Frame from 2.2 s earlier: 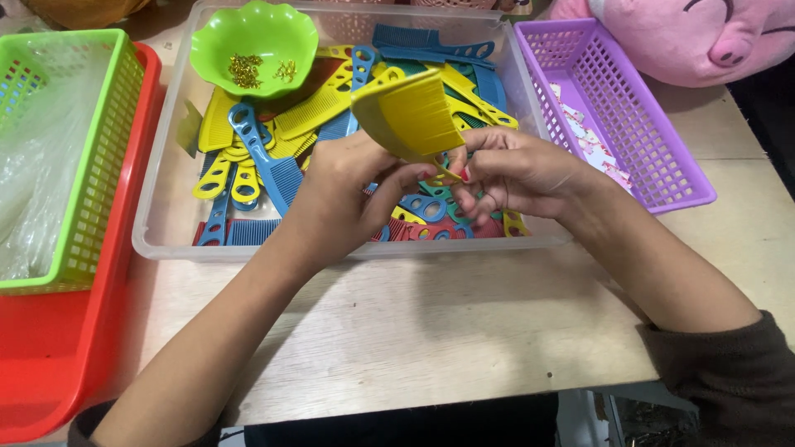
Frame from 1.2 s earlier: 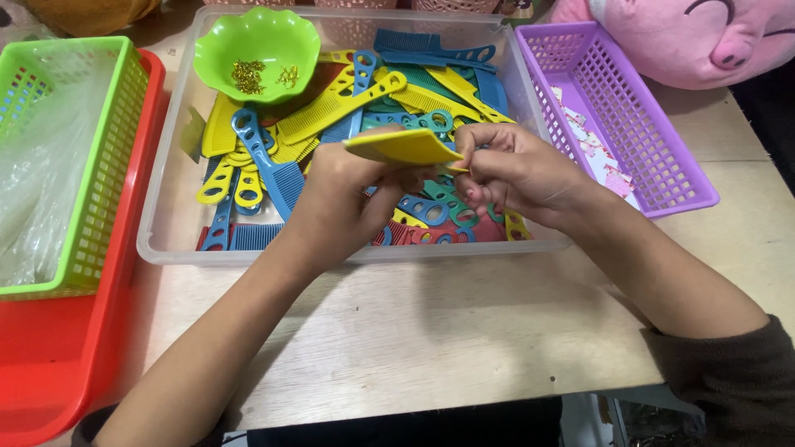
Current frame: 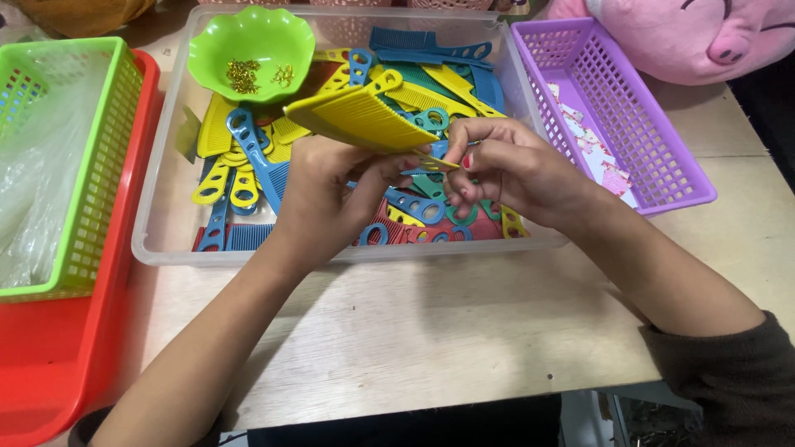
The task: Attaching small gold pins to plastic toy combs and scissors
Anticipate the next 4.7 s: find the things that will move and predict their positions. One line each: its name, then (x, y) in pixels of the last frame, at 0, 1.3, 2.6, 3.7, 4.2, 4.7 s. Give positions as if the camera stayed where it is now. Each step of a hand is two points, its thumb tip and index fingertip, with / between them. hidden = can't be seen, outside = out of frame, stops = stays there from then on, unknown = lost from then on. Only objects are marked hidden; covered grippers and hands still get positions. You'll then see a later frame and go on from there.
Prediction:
yellow plastic comb: (379, 130) (385, 100) (413, 134) (407, 135) stops
left hand: (398, 158)/(419, 150) (405, 152)/(410, 146) (408, 176)/(409, 175) stops
right hand: (464, 168)/(453, 168) (444, 170)/(426, 162) (439, 174)/(459, 72) (458, 171)/(445, 89) (459, 172)/(443, 91) (460, 172)/(441, 94)

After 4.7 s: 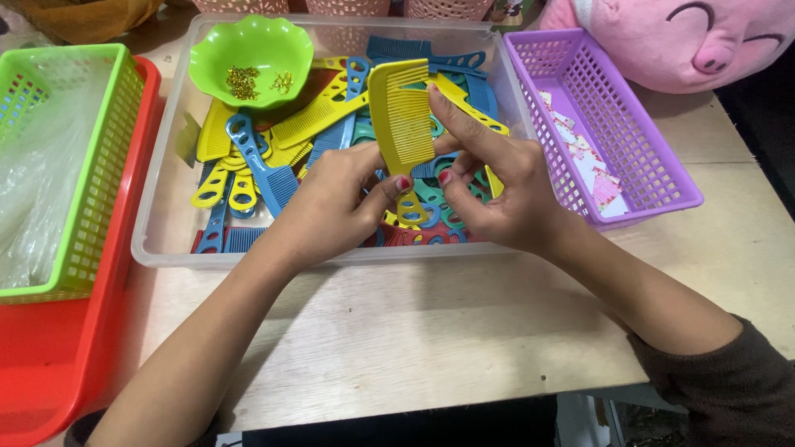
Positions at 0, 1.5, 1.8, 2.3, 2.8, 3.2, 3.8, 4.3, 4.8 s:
right hand: (457, 175)/(438, 99) (454, 173)/(433, 104) (453, 173)/(433, 105) (454, 173)/(432, 108) (456, 174)/(431, 110) (456, 175)/(431, 111) (456, 174)/(430, 112) stops

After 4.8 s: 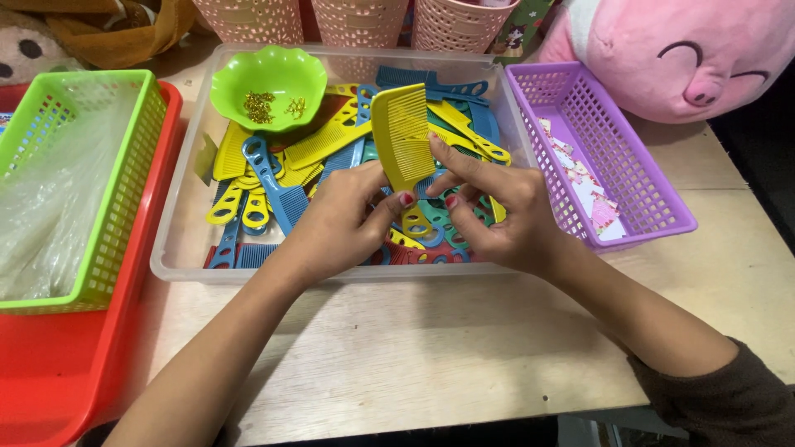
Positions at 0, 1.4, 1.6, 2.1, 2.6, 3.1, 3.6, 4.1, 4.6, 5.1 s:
left hand: (403, 196)/(408, 193) (402, 195)/(411, 187) (402, 193)/(409, 188) (402, 193)/(412, 184) (400, 184)/(414, 176) stops

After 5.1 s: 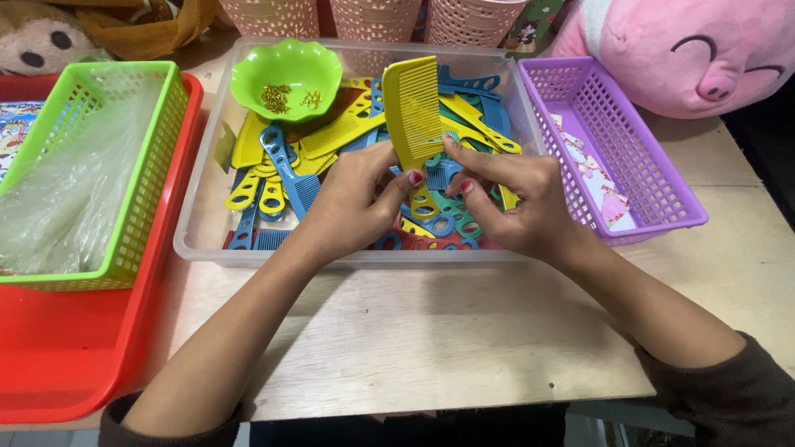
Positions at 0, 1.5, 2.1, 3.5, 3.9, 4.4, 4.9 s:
yellow plastic comb: (415, 132) (414, 131) (415, 129) (412, 129) (413, 129) (424, 128) (424, 154)
left hand: (412, 168)/(426, 162) (408, 169)/(423, 158) (409, 167)/(423, 158) (409, 166)/(424, 158) (408, 168)/(423, 161) (421, 174)/(433, 160) (422, 201)/(398, 106)
right hand: (470, 177)/(442, 140) (470, 180)/(443, 144) (473, 184)/(445, 145) (466, 188)/(441, 145) (466, 188)/(441, 148) (439, 209)/(454, 217) (434, 221)/(476, 231)

